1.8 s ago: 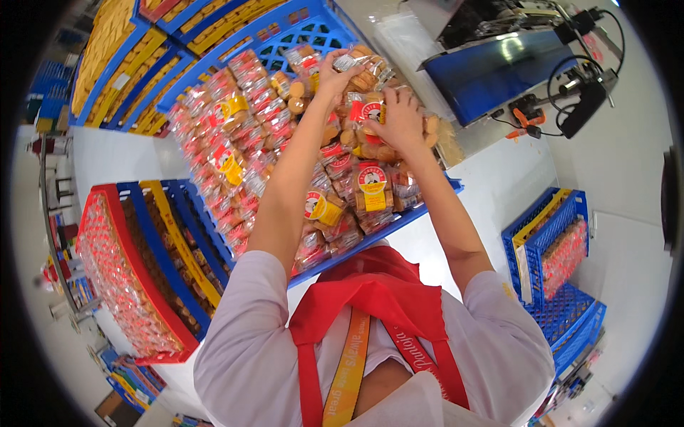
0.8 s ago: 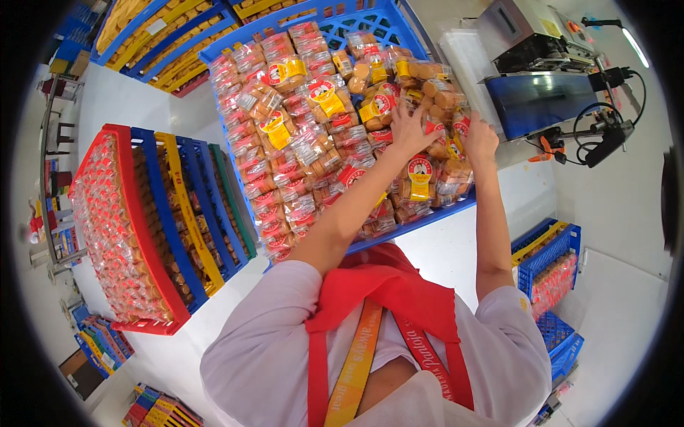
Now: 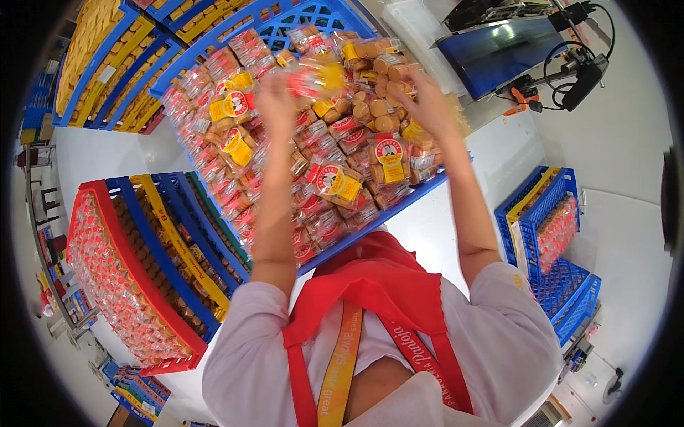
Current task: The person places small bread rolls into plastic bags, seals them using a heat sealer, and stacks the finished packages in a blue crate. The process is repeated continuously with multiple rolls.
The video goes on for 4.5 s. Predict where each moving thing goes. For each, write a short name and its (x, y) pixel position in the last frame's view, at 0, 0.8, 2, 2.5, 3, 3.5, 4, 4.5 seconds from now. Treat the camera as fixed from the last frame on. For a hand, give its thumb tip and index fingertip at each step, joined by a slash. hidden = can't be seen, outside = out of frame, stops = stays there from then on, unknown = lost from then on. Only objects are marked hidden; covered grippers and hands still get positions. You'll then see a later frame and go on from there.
bag of rolls with red and yellow label: (315, 80) (228, 72) stops
clear bag of rolls: (376, 112) (376, 112) (349, 94) (151, 114) (186, 107) stops
clear bag of rolls: hidden (403, 80) (377, 62) (235, 148) (248, 169) stops
clear bag of rolls: hidden hidden hidden (382, 58) (376, 57) (237, 111) (248, 127) (248, 127)
bag of rolls with red and yellow label: hidden hidden hidden (351, 47) (351, 47) (351, 47) (350, 44) (216, 103)
left hand: (282, 77)/(283, 78) (266, 109)/(262, 103) (346, 100)/(334, 78) (145, 122)/(134, 126) (184, 113)/(169, 115) (188, 135)/(191, 124) (221, 126)/(210, 118) (208, 108)/(196, 102)
right hand: (394, 95)/(402, 74) (297, 146)/(306, 131) (381, 84)/(382, 45) (247, 172)/(220, 166) (377, 69)/(386, 50) (243, 122)/(228, 117) (352, 59)/(368, 40) (295, 65)/(309, 53)

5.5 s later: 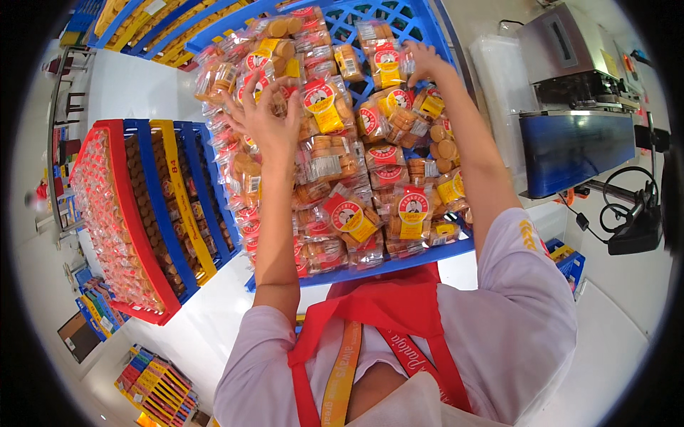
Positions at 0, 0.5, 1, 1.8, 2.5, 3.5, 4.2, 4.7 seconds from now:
clear bag of rolls: (392, 65) (257, 33) (263, 41) stops
clear bag of rolls: (404, 125) (389, 126) (369, 127) (231, 143) (226, 153) stops
small bag of rolls: (393, 102) (393, 102) (393, 102) (393, 102) (377, 107) stops
small bag of rolls: (388, 64) (388, 64) (388, 64) (388, 64) (388, 64) (388, 64) (379, 40) (365, 88)
small pack of rolls with yellow label: (347, 62) (347, 62) (347, 62) (347, 62) (347, 62) (347, 62) (344, 58) (360, 11)
left hand: (298, 95)/(286, 82) (387, 120)/(376, 95) (375, 143)/(366, 106) (228, 152)/(213, 146) (277, 129)/(261, 120) (404, 111)/(384, 115) (375, 70)/(374, 56) (359, 10)/(347, 4)
right hand: (411, 81)/(408, 45) (252, 56)/(248, 12) (409, 98)/(395, 82) (377, 135)/(377, 128) (384, 111)/(386, 88) (377, 111)/(368, 96) (373, 56)/(394, 39) (378, 104)/(365, 87)

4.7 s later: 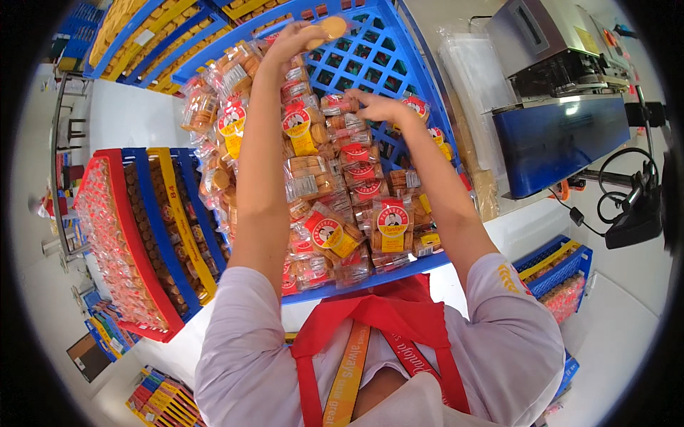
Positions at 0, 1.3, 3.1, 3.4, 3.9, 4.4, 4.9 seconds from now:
small bag of rolls: (414, 109) (380, 60) (338, 91) (338, 91) hidden hidden hidden
small bag of rolls: (439, 143) (439, 143) (379, 53) (326, 44) hidden hidden hidden
small bag of rolls: hidden hidden (428, 197) (428, 197) (428, 197) (433, 171) (322, 16)
left hand: (323, 30)/(316, 25) (350, 67)/(338, 73) (353, 59)/(321, 56) (328, 41)/(314, 45) (332, 38)/(313, 32) (431, 177)/(446, 155) (323, 20)/(315, 12)
right hand: (356, 119)/(344, 104) (384, 63)/(387, 51) (377, 74)/(386, 47) (320, 48)/(319, 35) (420, 169)/(425, 157) (427, 201)/(441, 163) (411, 197)/(425, 174)

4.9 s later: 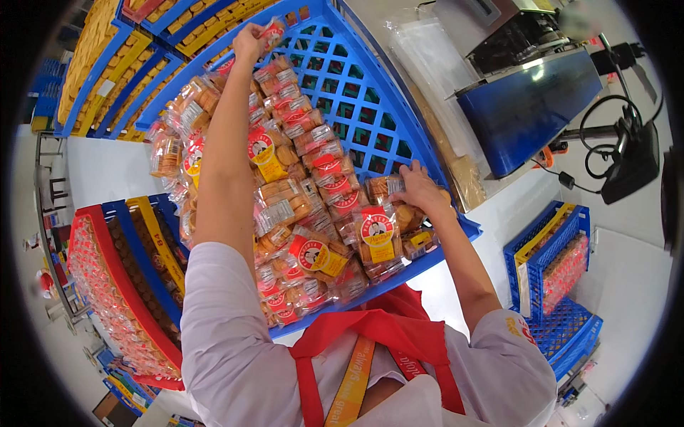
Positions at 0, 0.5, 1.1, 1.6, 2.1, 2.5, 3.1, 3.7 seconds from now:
bag of rolls with red and yellow label: (377, 235) (377, 235) (377, 235) (377, 235) (377, 251) (345, 198) stops
small bag of rolls: (269, 35) (272, 58) hidden hidden hidden hidden hidden hidden
small bag of rolls: (386, 188) (300, 22) hidden hidden hidden hidden hidden hidden
small bag of rolls: (408, 217) (408, 217) hidden hidden (404, 188) (435, 154) (404, 231) (401, 214)
clear bag of rolls: hidden hidden hidden hidden hidden (410, 224) (364, 177) hidden
left hand: (271, 39)/(263, 32) (265, 59)/(269, 52) (361, 163)/(344, 131) (350, 192)/(342, 166) (374, 226)/(371, 210) (421, 229)/(418, 209) (343, 193)/(349, 162) (396, 202)/(395, 181)
right hand: (392, 200)/(401, 174) (311, 31)/(310, 10) (266, 58)/(263, 50) (351, 128)/(350, 124) (393, 200)/(390, 181) (432, 168)/(455, 143) (419, 239)/(420, 223) (413, 224)/(403, 211)

